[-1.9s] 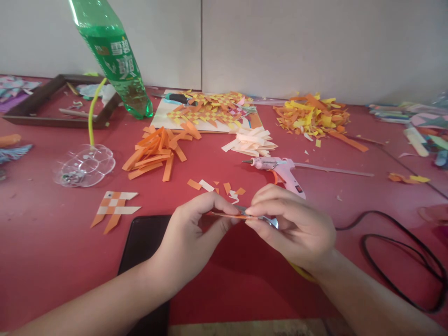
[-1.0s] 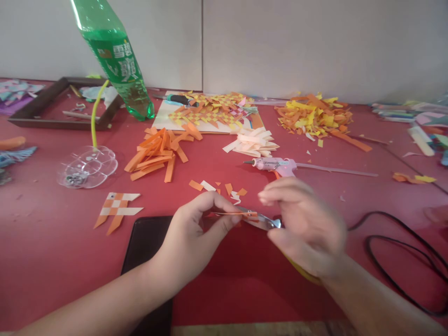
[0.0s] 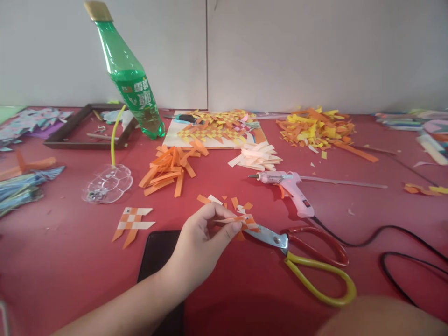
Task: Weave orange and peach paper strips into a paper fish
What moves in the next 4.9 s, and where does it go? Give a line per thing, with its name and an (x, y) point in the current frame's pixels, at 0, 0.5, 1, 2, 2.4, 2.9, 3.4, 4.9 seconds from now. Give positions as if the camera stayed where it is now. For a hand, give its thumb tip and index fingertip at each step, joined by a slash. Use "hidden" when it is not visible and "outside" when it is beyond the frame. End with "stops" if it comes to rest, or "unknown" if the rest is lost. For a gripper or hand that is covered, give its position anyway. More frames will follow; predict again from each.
orange and peach woven paper fish: (238, 222) (243, 225) (244, 228) (123, 227) stops
bunch of orange and peach paper offcuts: (225, 203) (225, 203) (225, 203) (217, 206) (218, 205) (220, 202) (218, 199) (213, 195)
left hand: (239, 221)/(231, 225) (247, 225)/(236, 232) (247, 228)/(235, 234) (118, 217)/(118, 203) (189, 231)/(183, 213) (217, 211)/(217, 194) (207, 207)/(208, 194) (200, 194)/(205, 197)

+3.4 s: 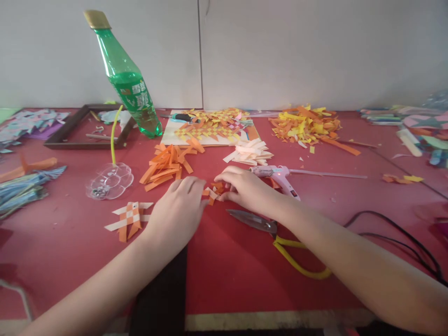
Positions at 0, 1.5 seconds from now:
left hand: (204, 200)/(205, 189) (197, 188)/(202, 191)
right hand: (221, 196)/(213, 184) (216, 188)/(209, 194)

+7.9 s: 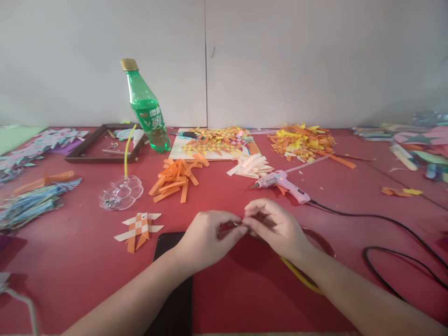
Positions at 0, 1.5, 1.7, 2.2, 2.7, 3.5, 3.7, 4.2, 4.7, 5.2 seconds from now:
peach paper strip: (238, 224) (233, 220) (230, 219) (232, 221) (230, 214) stops
peach paper strip: hidden hidden hidden hidden hidden hidden hidden (245, 156) (252, 146) (247, 231)
peach paper strip: hidden hidden hidden hidden hidden hidden hidden (244, 151) (248, 133) (258, 237)
left hand: (242, 228)/(244, 229) (231, 214)/(229, 209) (231, 215)/(228, 206) (231, 217)/(230, 208) (229, 215)/(226, 206) stops
right hand: (246, 218)/(247, 212) (272, 215)/(268, 218) (244, 225)/(244, 226) (250, 209)/(252, 218) (249, 229)/(250, 233) (270, 149)/(272, 144) (261, 159)/(264, 159) (251, 152)/(254, 152) (256, 142)/(260, 143) (260, 220)/(260, 221)

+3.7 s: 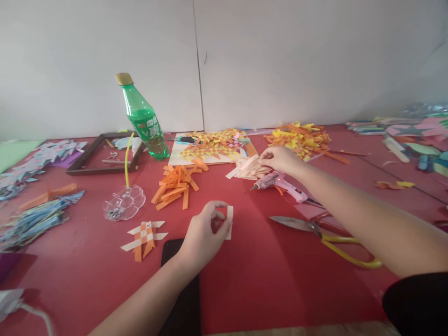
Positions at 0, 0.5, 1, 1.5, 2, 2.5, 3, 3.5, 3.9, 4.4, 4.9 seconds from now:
pink hot glue gun: (279, 182) (279, 182) (279, 182) (279, 182) (279, 182) (279, 182) (279, 182) (279, 182) (279, 182) (283, 175) (294, 214)
peach paper strip: (230, 222) (228, 222) (227, 222) (229, 220) (228, 230) (230, 237) stops
peach paper strip: hidden (242, 160) (248, 152) (247, 234) (239, 239) (248, 250) stops
peach paper strip: hidden (241, 154) (244, 140) (258, 239) (259, 251) stops
long orange paper strip: hidden hidden hidden hidden hidden hidden (229, 182) (254, 252) (246, 247) (227, 217) (222, 215)
left hand: (228, 219)/(226, 210) (228, 220)/(227, 211) (227, 218)/(226, 209) (227, 220)/(225, 210) (222, 224)/(225, 219) (190, 178)/(188, 173) (218, 193)/(216, 196) (257, 245)/(252, 239) (252, 242)/(247, 237) (229, 217)/(229, 211) (224, 216)/(222, 205)
right hand: (258, 161)/(261, 160) (248, 154)/(251, 154) (252, 146)/(256, 146) (260, 222)/(260, 222) (248, 233)/(246, 238) (251, 234)/(251, 241) (258, 233)/(255, 230) (264, 227)/(264, 235) (279, 196)/(279, 198) (292, 188)/(291, 183) (277, 217)/(270, 216)

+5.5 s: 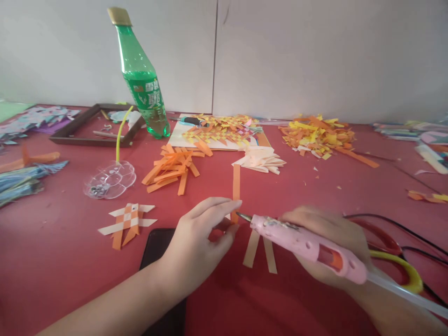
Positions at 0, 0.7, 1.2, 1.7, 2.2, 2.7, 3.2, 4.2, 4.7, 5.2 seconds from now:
pink hot glue gun: (305, 245) (301, 247) (300, 249) (301, 249) (302, 249) (304, 249) (300, 228) (294, 193) stops
peach paper strip: (270, 254) (270, 254) (270, 254) (270, 254) (270, 254) (270, 254) (270, 254) (269, 249) (267, 248) (280, 245)
long orange paper strip: (236, 198) (240, 198) (242, 199) (241, 198) (241, 197) (241, 196) (223, 192) (238, 224) (249, 230) (258, 221)
left hand: (228, 223)/(242, 206) (226, 225)/(243, 205) (227, 223)/(244, 207) (226, 223)/(242, 205) (226, 223)/(242, 204) (226, 224)/(242, 205) (226, 212)/(222, 186) (240, 233)/(240, 205) (246, 245)/(254, 221) (249, 252)/(268, 232)
right hand: (292, 232)/(283, 226) (290, 231)/(290, 234) (290, 234)/(292, 237) (290, 234)/(292, 240) (291, 234)/(295, 240) (292, 235)/(296, 241) unknown

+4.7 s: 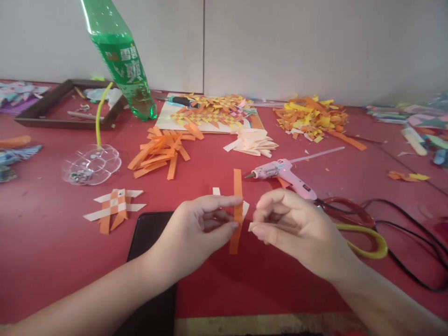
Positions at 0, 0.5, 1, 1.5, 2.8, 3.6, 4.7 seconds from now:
peach paper strip: (254, 227) (267, 224) (267, 224) (268, 223) (267, 224) (269, 224) (249, 232)
long orange paper strip: (237, 211) (246, 202) (249, 206) (250, 217) (246, 214) (245, 214) (274, 267)
left hand: (234, 225)/(243, 202) (237, 231)/(255, 212) (238, 231)/(255, 217) (243, 232)/(252, 209) (248, 222)/(232, 202) (248, 225)/(235, 206) (240, 227)/(249, 229)
right hand: (254, 225)/(259, 215) (247, 223)/(262, 215) (247, 224)/(264, 218) (249, 221)/(268, 217) (254, 224)/(264, 219) (255, 223)/(264, 219) (254, 224)/(253, 227)

